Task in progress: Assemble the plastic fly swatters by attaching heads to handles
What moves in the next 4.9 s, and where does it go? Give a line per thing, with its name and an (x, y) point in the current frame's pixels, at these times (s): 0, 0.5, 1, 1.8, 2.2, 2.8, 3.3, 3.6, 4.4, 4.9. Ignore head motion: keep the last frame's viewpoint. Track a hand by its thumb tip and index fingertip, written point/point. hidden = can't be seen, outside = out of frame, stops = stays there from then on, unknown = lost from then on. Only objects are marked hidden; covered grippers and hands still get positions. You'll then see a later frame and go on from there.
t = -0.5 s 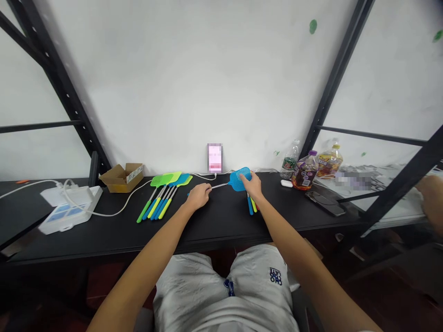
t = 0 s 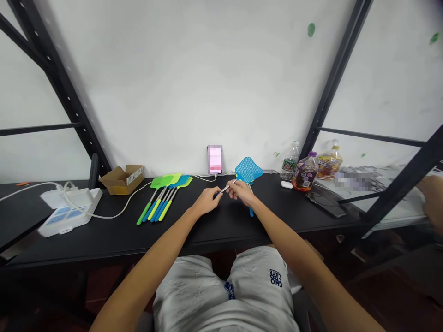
blue fly swatter: (237, 179) (253, 178) (255, 187) stops
blue swatter head: (185, 182) (185, 182) (185, 182) (191, 169) (234, 185) (232, 184) (229, 183) (230, 182) (232, 183) (233, 187)
blue swatter handle grip: hidden hidden hidden (163, 210) (184, 198) (182, 203) (181, 205) (181, 206) (182, 205) (181, 202)
left hand: (222, 194)/(222, 197) (194, 188)/(191, 186) (176, 191)/(171, 188) (182, 185)/(181, 183) (218, 190)/(215, 191) (218, 191)/(214, 194) (216, 190)/(211, 195) (216, 191)/(211, 195) (219, 192)/(213, 197) (220, 193)/(214, 196)
right hand: (228, 181)/(229, 187) (250, 175)/(252, 185) (250, 188)/(255, 189) (256, 182)/(257, 183) (252, 174)/(250, 182) (239, 180)/(242, 185) (237, 184)/(242, 187) (238, 187)/(244, 187) (245, 172)/(239, 186) (243, 177)/(241, 187)

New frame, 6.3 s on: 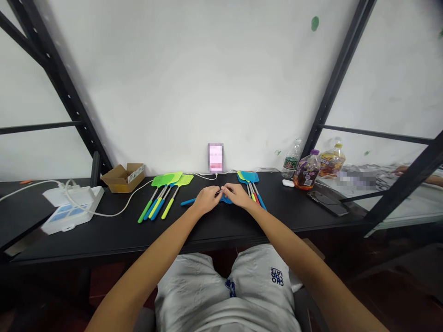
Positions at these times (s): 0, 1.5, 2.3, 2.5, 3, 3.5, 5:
blue swatter handle grip: (189, 201) (213, 189) (212, 191) (210, 191) (209, 191) (207, 190) (206, 187)
metal swatter rod: (218, 190) (230, 182) (229, 184) (230, 183) (228, 184) stops
left hand: (223, 191)/(219, 197) (218, 189)/(214, 192) (217, 192)/(213, 197) (215, 192)/(211, 198) (213, 191)/(209, 197) (210, 190)/(207, 195) (211, 185)/(207, 194)
right hand: (223, 188)/(225, 195) (242, 172)/(242, 183) stops

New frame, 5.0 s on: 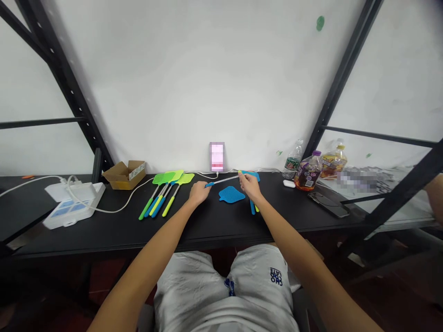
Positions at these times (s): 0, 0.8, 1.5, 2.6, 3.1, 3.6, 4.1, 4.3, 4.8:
blue swatter head: (232, 195) (232, 195) (232, 195) (232, 195) (232, 195) (232, 195) (228, 191) (229, 194) (242, 178)
blue swatter handle grip: (207, 185) (213, 187) (214, 190) (214, 191) (214, 191) (215, 190) (207, 186) stops
metal swatter rod: (227, 180) (241, 178) (235, 181) (232, 183) (231, 183) (229, 182) (219, 174) (222, 176) (222, 177)
left hand: (212, 183)/(207, 193) (219, 186)/(215, 193) (220, 188)/(215, 195) (221, 190)/(217, 196) (221, 190)/(216, 197) (221, 189)/(218, 194) (212, 184)/(212, 183) stops

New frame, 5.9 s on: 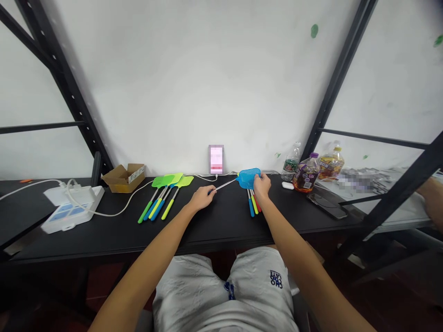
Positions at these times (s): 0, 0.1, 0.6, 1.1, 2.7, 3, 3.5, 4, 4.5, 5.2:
blue swatter head: (249, 178) (248, 178) (248, 179) (246, 181) (266, 158) (256, 169) (251, 177) (251, 178) (256, 180) (261, 181)
blue swatter handle grip: (208, 193) (208, 193) (208, 193) (202, 192) (253, 199) (264, 203) (266, 204) (266, 205) hidden hidden
metal swatter rod: (226, 184) (226, 183) (225, 184) (223, 187) (259, 179) (260, 188) (259, 189) hidden hidden hidden
yellow-green swatter head: (185, 181) (185, 181) (185, 181) (185, 181) (185, 181) (185, 181) (185, 181) (191, 179) (183, 178) (228, 176)
yellow-green swatter handle grip: (167, 210) (167, 210) (167, 210) (167, 210) (167, 210) (173, 211) (182, 213) (192, 214) (198, 212) (179, 208)
metal swatter rod: (176, 194) (176, 194) (176, 194) (176, 194) (176, 194) hidden hidden hidden hidden (211, 188)
left hand: (215, 191)/(217, 193) (215, 191)/(217, 193) (215, 192)/(217, 193) (212, 191)/(214, 193) (206, 188)/(204, 189) (180, 192)/(175, 188) (185, 195)/(182, 192) (195, 193)/(192, 194) (192, 191)/(189, 192) (213, 189)/(215, 190)
right hand: (257, 175)/(255, 176) (257, 175)/(255, 176) (257, 175)/(254, 177) (254, 173)/(252, 179) (253, 170)/(251, 180) (257, 179)/(256, 186) (258, 190)/(261, 187) (257, 190)/(261, 189) (256, 184)/(259, 186) (248, 178)/(249, 186)

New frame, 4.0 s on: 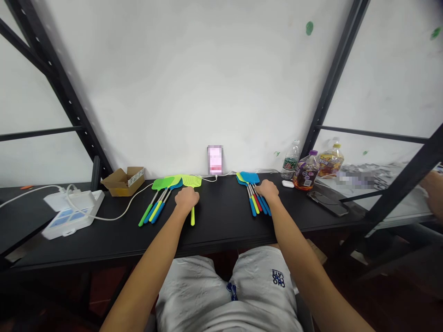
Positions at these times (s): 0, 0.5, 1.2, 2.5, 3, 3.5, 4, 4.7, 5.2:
blue swatter head: (251, 178) (257, 179) (261, 180) stops
yellow-green swatter head: (191, 181) (183, 180) (227, 177) (229, 185) (230, 186) (229, 193) stops
yellow-green swatter handle grip: (192, 216) (199, 214) (179, 210) (179, 209) (176, 209) (184, 205) (192, 201) (205, 196) (214, 193)
metal swatter rod: hidden hidden (211, 189) (213, 192) (209, 192) (216, 191) (223, 193) (226, 188) (227, 186)
left hand: (196, 194)/(192, 195) (192, 192)/(190, 194) (214, 190)/(215, 191) (216, 192)/(211, 198) (215, 189)/(207, 199) (218, 192)/(217, 196) (221, 195)/(222, 196) (218, 194)/(218, 196) (222, 192)/(222, 194)
right hand: (257, 190)/(261, 188) (257, 184)/(259, 185) (248, 178)/(249, 186) (238, 184)/(241, 190) (238, 184)/(243, 190) (234, 185)/(241, 190) (226, 189)/(231, 197) (228, 187)/(234, 189) unknown

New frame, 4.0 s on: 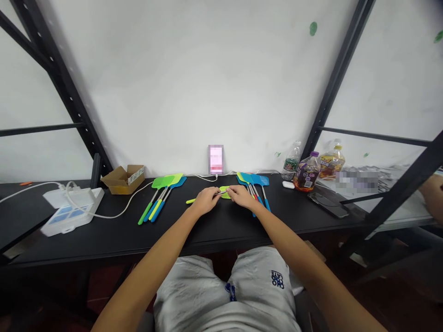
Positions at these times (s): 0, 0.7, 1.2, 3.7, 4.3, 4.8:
yellow-green swatter handle grip: (192, 200) (205, 196) (214, 193) stops
metal swatter rod: (223, 193) (226, 188) (227, 186) (240, 185) stops
left hand: (221, 195)/(222, 196) (218, 193)/(218, 196) (222, 192)/(222, 194) (213, 192)/(211, 197) (217, 193)/(215, 198) (219, 193)/(218, 196)

